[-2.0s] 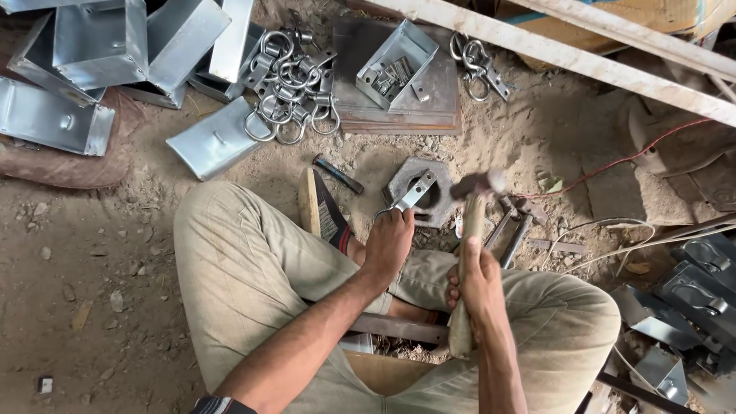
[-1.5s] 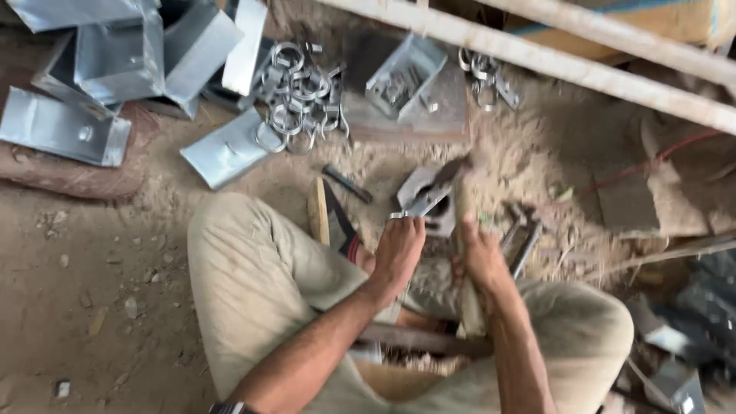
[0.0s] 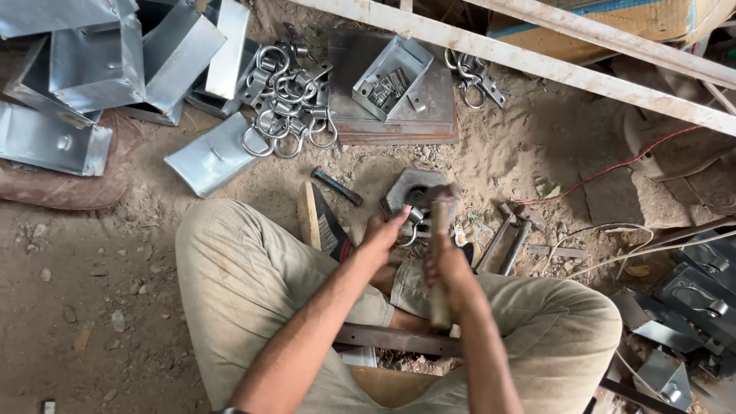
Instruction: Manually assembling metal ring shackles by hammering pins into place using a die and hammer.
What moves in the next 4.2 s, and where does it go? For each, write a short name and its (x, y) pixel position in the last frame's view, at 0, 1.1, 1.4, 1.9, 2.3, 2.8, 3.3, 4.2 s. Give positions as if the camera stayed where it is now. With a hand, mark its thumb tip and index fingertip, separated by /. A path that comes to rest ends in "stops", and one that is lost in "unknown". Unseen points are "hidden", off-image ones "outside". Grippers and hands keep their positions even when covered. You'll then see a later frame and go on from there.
wooden-handled hammer: (440, 241) (479, 269) (454, 243) (433, 249) (470, 269) (470, 263) (453, 238) (487, 212)
steel ring shackle with strap: (409, 224) (393, 199) (383, 205) (378, 210) (388, 186) (407, 197) (406, 194) (395, 184)
left hand: (404, 219)/(387, 228) (390, 214)/(391, 195) (367, 223)/(380, 189) (384, 216)/(375, 193) (394, 185)/(396, 175) (416, 217)/(417, 206) (418, 210)/(412, 199) (407, 201)/(399, 194)
right hand: (442, 245)/(426, 256) (469, 271)/(460, 283) (453, 247)/(442, 260) (436, 249)/(418, 262) (473, 272)/(449, 286) (467, 270)/(452, 288) (449, 255)/(437, 267) (484, 230)/(468, 253)

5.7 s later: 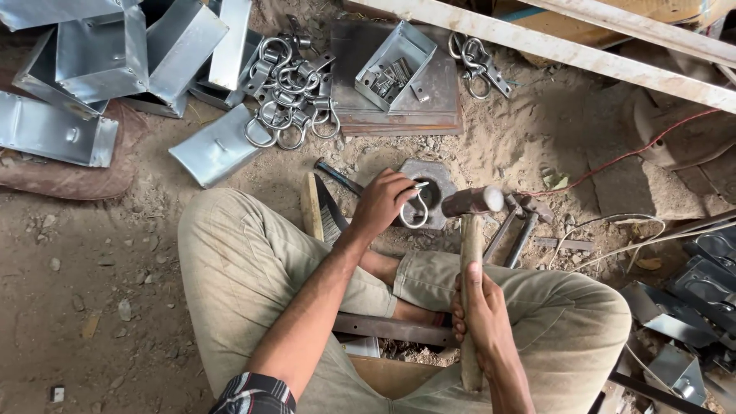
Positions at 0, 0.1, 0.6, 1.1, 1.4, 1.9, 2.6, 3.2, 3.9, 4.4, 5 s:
wooden-handled hammer: (471, 259) (467, 256) (482, 214) (483, 215) (457, 227) (459, 228) (504, 202) (485, 244) (466, 271) stops
steel ring shackle with strap: (414, 202) (404, 201) (405, 204) (405, 205) (411, 200) (408, 207) (411, 202) (414, 201) (434, 193) (438, 199) (430, 198)
left hand: (416, 193)/(414, 188) (409, 189)/(406, 182) (411, 195)/(406, 187) (410, 194)/(405, 188) (410, 191)/(406, 186) (411, 196)/(404, 191) (408, 195)/(404, 190) (416, 195)/(417, 190) (434, 184)/(437, 169) (438, 182)/(434, 171) (421, 169)/(427, 171)
right hand: (474, 264)/(457, 290) (467, 263)/(455, 291) (477, 235)/(459, 254) (478, 233)/(461, 254) (459, 233)/(439, 258) (458, 236)/(448, 265) (507, 212)/(482, 246) (499, 244)/(470, 274) (473, 265)/(454, 291) stops

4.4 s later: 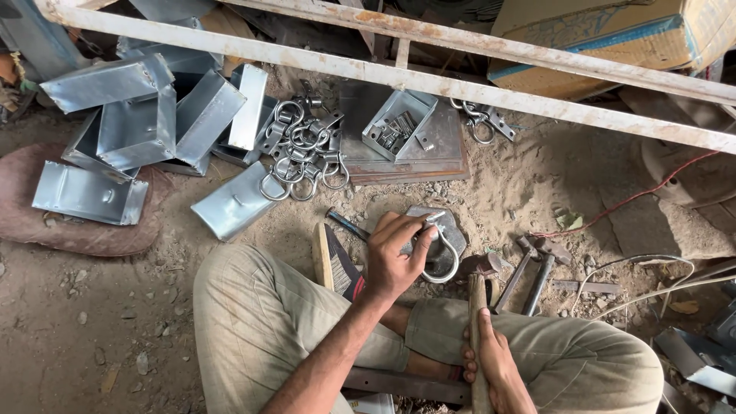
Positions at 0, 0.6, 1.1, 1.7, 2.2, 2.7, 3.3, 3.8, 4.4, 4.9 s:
wooden-handled hammer: (478, 313) (481, 318) (481, 318) (481, 319) (483, 319) (486, 323) (465, 308) (410, 282) (473, 321) (475, 320)
steel ring shackle with strap: (437, 246) (430, 245) (417, 247) (422, 246) (426, 266) (428, 279) (384, 273) (383, 272) (390, 240) (310, 155)
left hand: (435, 230)/(432, 220) (418, 219)/(425, 220) (413, 222)/(417, 224) (414, 219)/(425, 218) (442, 267)/(435, 238) (427, 278)/(478, 242) (391, 257)/(383, 255) (391, 257)/(380, 254) (401, 240)/(396, 230) (324, 171)/(305, 135)
right hand: (486, 310)/(467, 339) (487, 310)/(467, 338) (487, 309)/(467, 338) (488, 310)/(466, 339) (489, 310)/(468, 338) (492, 317)/(471, 345) (466, 309)/(454, 333) (408, 273)/(402, 298) (473, 318)/(456, 343) (473, 310)/(459, 332)

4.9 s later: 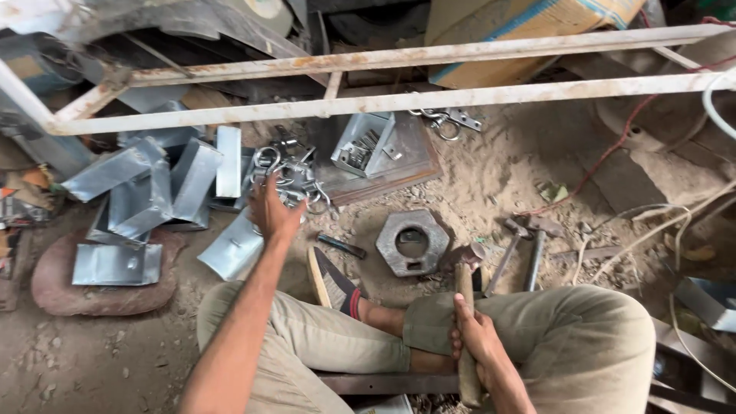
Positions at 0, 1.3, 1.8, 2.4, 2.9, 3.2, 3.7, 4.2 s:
wooden-handled hammer: (465, 305) (459, 301) (460, 298) (461, 299) (460, 302) (462, 302) (432, 268) (407, 265)
small metal plate with hole: hidden (386, 222) (372, 224) (364, 225) (365, 225) (375, 230) (376, 245) (372, 240)
left hand: (302, 200)/(277, 174) (387, 230)/(383, 227) (386, 234)/(384, 226) (384, 233)/(375, 225) (382, 234)/(374, 229) (385, 236)/(381, 230) (382, 248)/(378, 248) (379, 245)/(379, 248)
right hand: (459, 296)/(453, 320) (450, 296)/(448, 320) (452, 291)/(451, 315) (454, 292)/(452, 318) (454, 296)/(452, 321) (454, 297)/(453, 323) (423, 276)/(428, 293) (401, 271)/(412, 286)

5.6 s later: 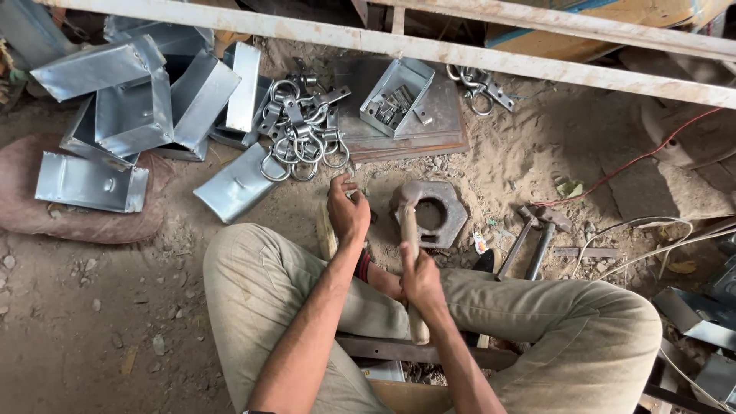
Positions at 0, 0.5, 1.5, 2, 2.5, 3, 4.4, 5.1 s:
wooden-handled hammer: (411, 244) (452, 247) (454, 252) (423, 242) (471, 270) (476, 271) (475, 261) (461, 262)
small metal plate with hole: hidden (400, 209) (400, 209) (397, 203) (395, 198) (398, 189) (440, 111) (440, 111)
left hand: (355, 194)/(347, 177) (397, 198)/(382, 192) (354, 193)/(349, 186) (357, 185)/(360, 187) (401, 203)/(391, 198) (401, 191)/(396, 186) (432, 137)/(421, 137) (463, 135)/(468, 111)
right hand: (406, 243)/(404, 262) (455, 248)/(439, 267) (455, 259)/(450, 286) (418, 239)/(427, 260) (470, 267)/(465, 295) (476, 267)/(471, 296) (473, 266)/(470, 293) (467, 271)/(463, 286)

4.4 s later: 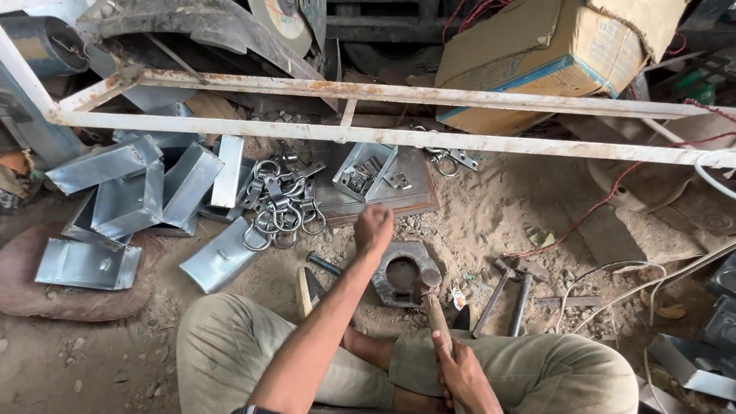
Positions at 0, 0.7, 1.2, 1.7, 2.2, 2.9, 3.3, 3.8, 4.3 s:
wooden-handled hammer: (439, 327) (427, 329) (412, 334) (431, 330) (437, 337) (438, 340) (434, 305) (439, 298) (427, 313)
steel ring shackle with long strap: (409, 148) (409, 148) (409, 148) (433, 200) (381, 259) (375, 289) (380, 291) (379, 288) (378, 284)
steel ring shackle with long strap: (454, 154) (454, 154) (454, 154) (450, 214) (454, 244) stops
left hand: (390, 209)/(381, 210) (417, 205)/(418, 184) (406, 178)/(405, 146) (449, 209)/(439, 192) (380, 250)/(376, 263) (365, 288)/(353, 292) (372, 291)/(364, 301) (370, 292)/(351, 294) (351, 285)/(353, 294)
right hand: (437, 332)/(440, 361) (431, 337)/(434, 354) (413, 348)/(416, 359) (428, 340)/(432, 366) (435, 336)/(426, 360) (433, 342)/(428, 365) (434, 308)/(429, 321) (441, 305)/(430, 317) (426, 313)/(417, 331)

